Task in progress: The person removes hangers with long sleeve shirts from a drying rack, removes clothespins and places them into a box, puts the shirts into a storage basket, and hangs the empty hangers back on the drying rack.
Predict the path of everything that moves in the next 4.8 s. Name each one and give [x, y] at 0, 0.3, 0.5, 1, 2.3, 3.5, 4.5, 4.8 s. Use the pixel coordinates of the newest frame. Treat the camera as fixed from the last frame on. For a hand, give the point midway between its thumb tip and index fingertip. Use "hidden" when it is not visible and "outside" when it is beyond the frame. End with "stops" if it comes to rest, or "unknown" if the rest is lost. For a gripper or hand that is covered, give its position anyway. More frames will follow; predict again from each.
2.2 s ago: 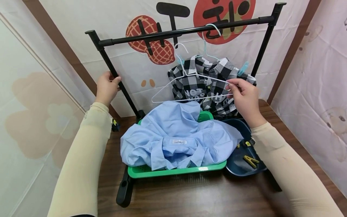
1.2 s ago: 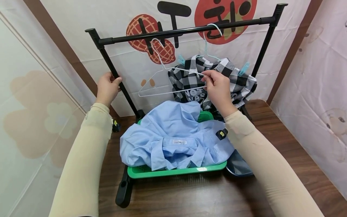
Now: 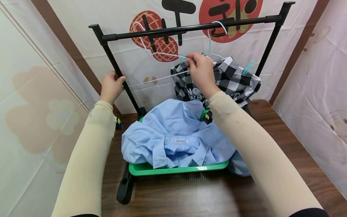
white wire hanger: [156, 66] [153, 64] [153, 63] [154, 70] [152, 72] stops
left hand: [118, 76] [118, 76] [118, 77] [119, 78] [119, 79] [120, 82] [121, 84] [119, 88]
right hand: [180, 58] [178, 55] [178, 54] [179, 62] [177, 73] [190, 76] [210, 101] [215, 106]

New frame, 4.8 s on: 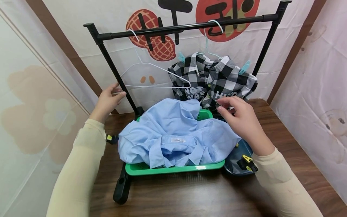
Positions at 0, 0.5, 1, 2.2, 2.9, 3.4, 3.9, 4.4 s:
left hand: [116, 87] [116, 115] [122, 137] [134, 129] [165, 142] [167, 144] [167, 145] [166, 125]
right hand: [211, 105] [216, 114] [213, 126] [200, 118] [175, 135] [173, 139] [174, 144] [174, 124]

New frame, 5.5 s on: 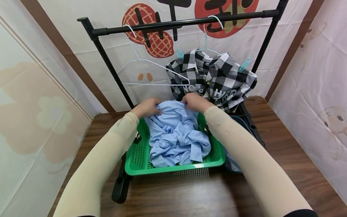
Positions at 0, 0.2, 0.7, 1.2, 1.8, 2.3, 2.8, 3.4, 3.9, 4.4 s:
light blue shirt: [176, 133] [176, 132] [174, 126] [175, 130] [176, 141] [175, 143] stops
left hand: [155, 110] [155, 108] [150, 101] [149, 114] [160, 142] [162, 138] [162, 142] [163, 142] [162, 137] [152, 131]
right hand: [180, 106] [179, 103] [178, 97] [181, 111] [180, 135] [177, 139] [179, 144] [178, 146] [177, 138] [185, 133]

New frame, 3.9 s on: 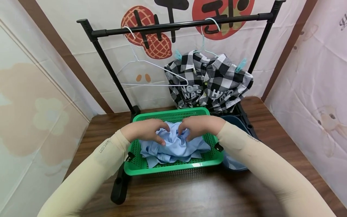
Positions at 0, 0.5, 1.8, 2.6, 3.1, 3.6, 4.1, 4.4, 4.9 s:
left hand: [161, 137] [151, 131] [120, 116] [104, 83] [96, 60] [100, 59] [101, 61] stops
right hand: [176, 138] [183, 133] [206, 133] [208, 132] [209, 129] [212, 126] [230, 104] [240, 85] [236, 71]

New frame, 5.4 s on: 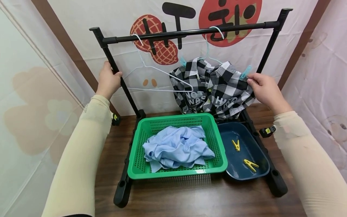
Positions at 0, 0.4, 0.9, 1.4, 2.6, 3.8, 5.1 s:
black and white plaid shirt: [213, 87] [211, 87] [212, 84] [209, 85] [210, 97] [231, 85] [263, 94]
light teal hanger: [208, 57] [206, 56] [206, 50] [202, 50] [209, 69] [236, 47] [303, 47]
teal clothespin: [183, 62] [182, 62] [181, 59] [178, 60] [184, 76] [201, 56] [241, 51]
teal clothespin: [246, 72] [246, 69] [247, 61] [242, 59] [246, 81] [285, 66] hidden
left hand: [112, 69] [113, 69] [113, 70] [113, 72] [115, 73] [116, 74] [117, 75]
right hand: [239, 80] [241, 75] [243, 66] [237, 65] [241, 86] [275, 73] [331, 87]

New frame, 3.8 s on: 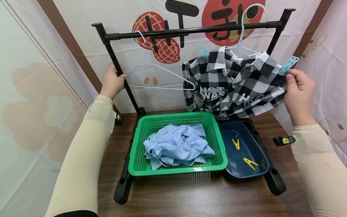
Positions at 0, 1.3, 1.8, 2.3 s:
black and white plaid shirt: [233, 84] [266, 93] hidden hidden
light teal hanger: [240, 45] [309, 46] hidden hidden
teal clothespin: [205, 54] [246, 50] hidden hidden
right hand: [278, 72] [334, 87] unknown

